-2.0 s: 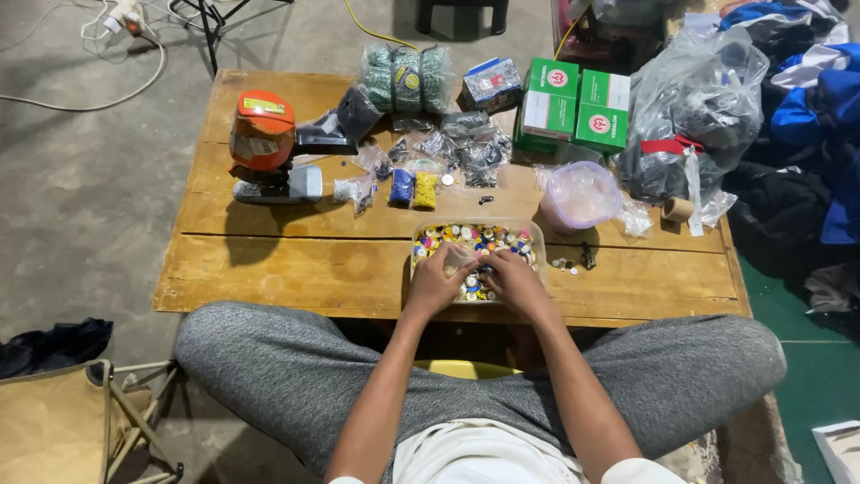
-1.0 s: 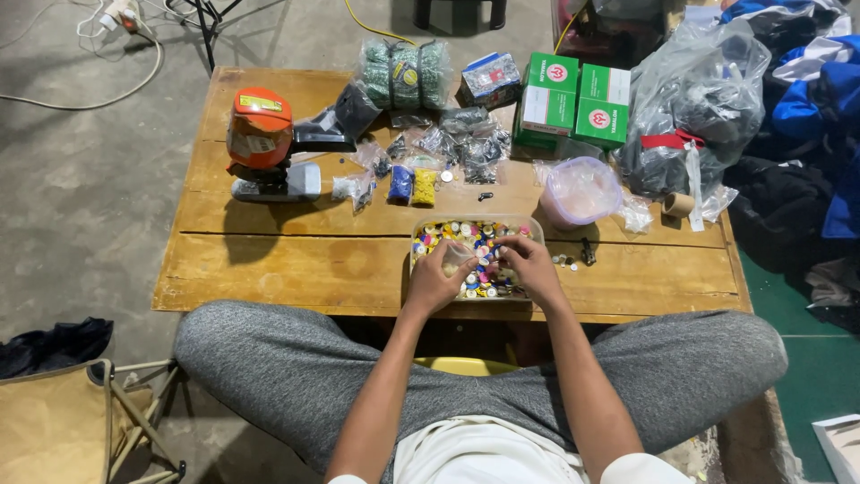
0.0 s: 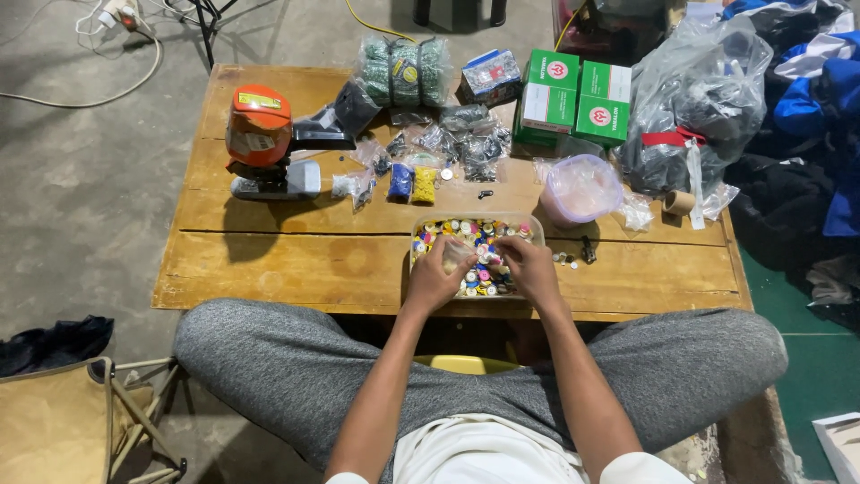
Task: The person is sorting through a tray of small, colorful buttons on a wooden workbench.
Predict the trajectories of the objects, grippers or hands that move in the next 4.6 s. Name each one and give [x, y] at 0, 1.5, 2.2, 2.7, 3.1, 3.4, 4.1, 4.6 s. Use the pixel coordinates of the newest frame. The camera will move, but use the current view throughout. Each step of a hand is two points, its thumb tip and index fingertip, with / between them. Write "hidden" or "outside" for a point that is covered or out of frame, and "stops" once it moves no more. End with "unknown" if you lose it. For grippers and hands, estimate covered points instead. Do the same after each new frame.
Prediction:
right hand: [499, 252]/[494, 243] [501, 244]/[494, 229] [491, 267]/[483, 253] [495, 259]/[486, 249] [486, 245]/[482, 234] [479, 246]/[478, 238] [478, 271]/[471, 259] [481, 255]/[477, 241]

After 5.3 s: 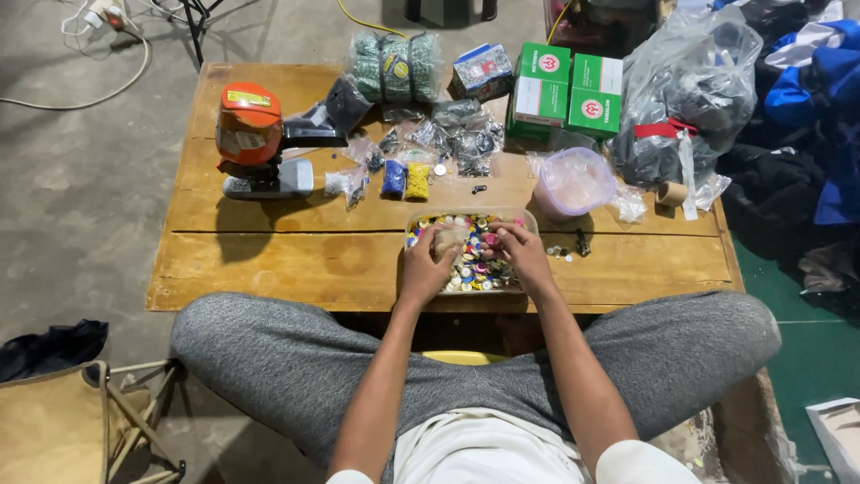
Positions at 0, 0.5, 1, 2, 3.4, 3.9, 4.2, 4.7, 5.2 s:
small clear plastic bag of pale buttons: [449, 241] [453, 246] [463, 257] [452, 243] [453, 248] [461, 256] [463, 257] [464, 253] [449, 243]
left hand: [461, 250]/[449, 228] [475, 253]/[459, 231] [477, 266]/[474, 242] [462, 252]/[451, 235] [475, 256]/[458, 237] [476, 266]/[471, 242] [471, 271]/[471, 244] [469, 268]/[468, 249] [467, 252]/[454, 238]
right hand: [497, 231]/[488, 224] [488, 244]/[481, 232] [481, 248]/[480, 236] [481, 265]/[475, 250] [489, 249]/[480, 239] [484, 241]/[485, 230] [480, 244]/[473, 239] [483, 251]/[479, 237] [486, 247]/[484, 234]

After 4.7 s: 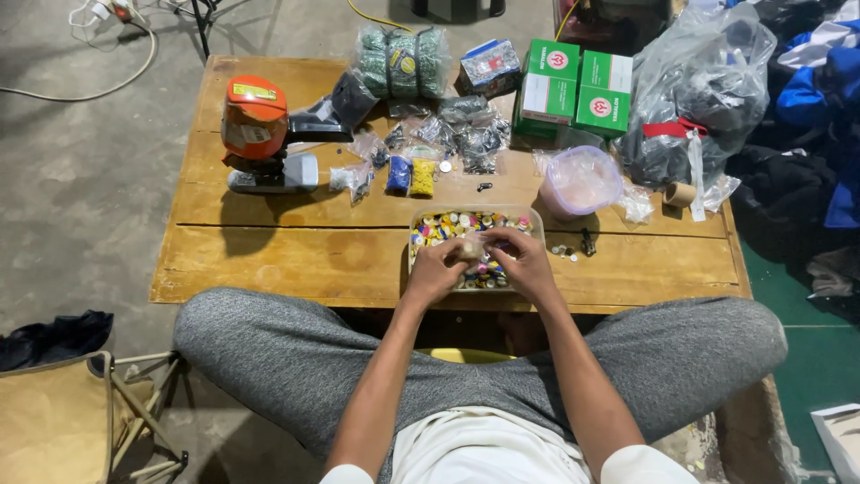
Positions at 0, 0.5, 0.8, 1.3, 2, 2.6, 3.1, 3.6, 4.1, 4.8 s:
small clear plastic bag of pale buttons: [468, 249] [453, 239] [447, 234] [453, 238] [456, 235] [455, 239] [453, 241] [468, 256] [465, 251] [456, 237]
left hand: [473, 264]/[472, 245] [471, 249]/[458, 234] [464, 246]/[448, 228] [471, 254]/[452, 236] [473, 254]/[451, 240] [465, 251]/[454, 244] [471, 248]/[453, 239] [486, 270]/[471, 248] [479, 273]/[478, 240] [475, 257]/[455, 237]
right hand: [488, 248]/[483, 233] [490, 243]/[488, 230] [485, 261]/[477, 251] [492, 253]/[484, 235] [491, 256]/[485, 244] [500, 235]/[492, 225] [497, 243]/[490, 231] [480, 246]/[484, 235] [486, 245]/[484, 237] [485, 263]/[479, 252]

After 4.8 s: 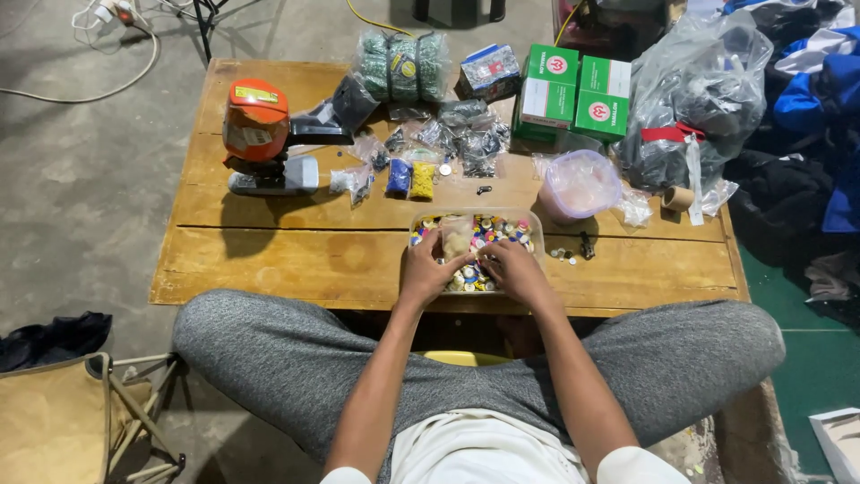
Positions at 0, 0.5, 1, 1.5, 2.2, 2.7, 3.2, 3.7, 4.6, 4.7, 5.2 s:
small clear plastic bag of pale buttons: [456, 239] [457, 249] [470, 259] [468, 254] [466, 254] [464, 253] [462, 248] [456, 246] stops
left hand: [474, 259]/[455, 238] [479, 260]/[463, 235] [482, 271]/[476, 249] [476, 275]/[477, 237] [475, 270]/[474, 251] [474, 267]/[471, 252] [475, 264]/[468, 243] [472, 256]/[462, 246] stops
right hand: [485, 266]/[479, 255] [494, 239]/[488, 231] [487, 242]/[484, 234] [487, 244]/[485, 237] [482, 248]/[481, 243] [526, 266]/[520, 260] unknown

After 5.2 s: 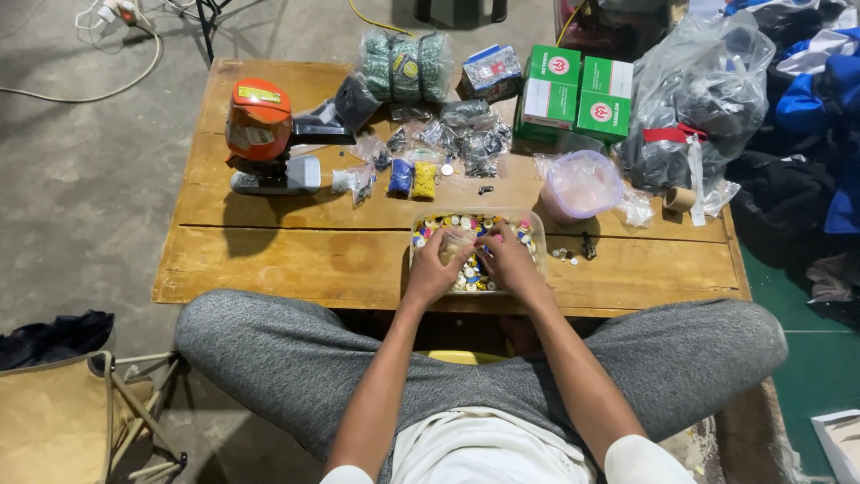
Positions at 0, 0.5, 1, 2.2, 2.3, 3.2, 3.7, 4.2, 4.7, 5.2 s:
small clear plastic bag of pale buttons: [457, 245] [456, 245] [456, 246] [466, 253] [466, 255] [450, 242] [456, 243] [457, 246] [469, 257] [463, 248]
left hand: [480, 249]/[462, 242] [480, 249]/[463, 240] [480, 249]/[463, 240] [485, 265]/[479, 234] [484, 265]/[480, 237] [467, 252]/[449, 228] [469, 251]/[455, 231] [479, 255]/[466, 234] [485, 264]/[479, 245] [475, 257]/[467, 235]
right hand: [480, 255]/[477, 246] [485, 252]/[485, 239] [492, 244]/[491, 233] [485, 239]/[486, 228] [483, 240]/[481, 231] [477, 255]/[471, 246] [489, 257]/[479, 240] [491, 245]/[486, 233] [484, 245]/[482, 236] [495, 238]/[488, 230]

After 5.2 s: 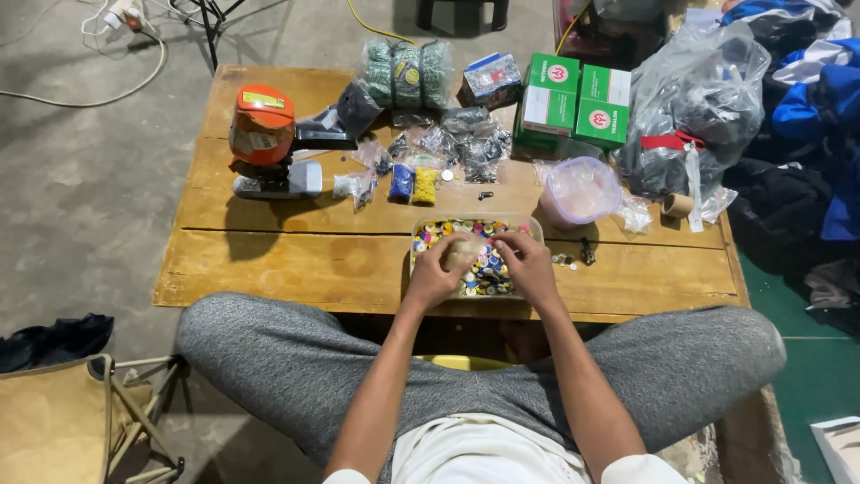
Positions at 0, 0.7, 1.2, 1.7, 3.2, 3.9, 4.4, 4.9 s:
left hand: [476, 262]/[468, 240] [471, 260]/[455, 231] [476, 262]/[459, 237] [471, 261]/[456, 254] [478, 279]/[478, 250] [477, 269]/[469, 248] [471, 259]/[462, 247] [465, 256]/[459, 247]
right hand: [495, 243]/[489, 235] [489, 259]/[483, 246] [496, 252]/[490, 236] [501, 248]/[496, 234] [484, 258]/[481, 249] [494, 243]/[491, 226] [477, 269]/[472, 258] [500, 250]/[494, 237]

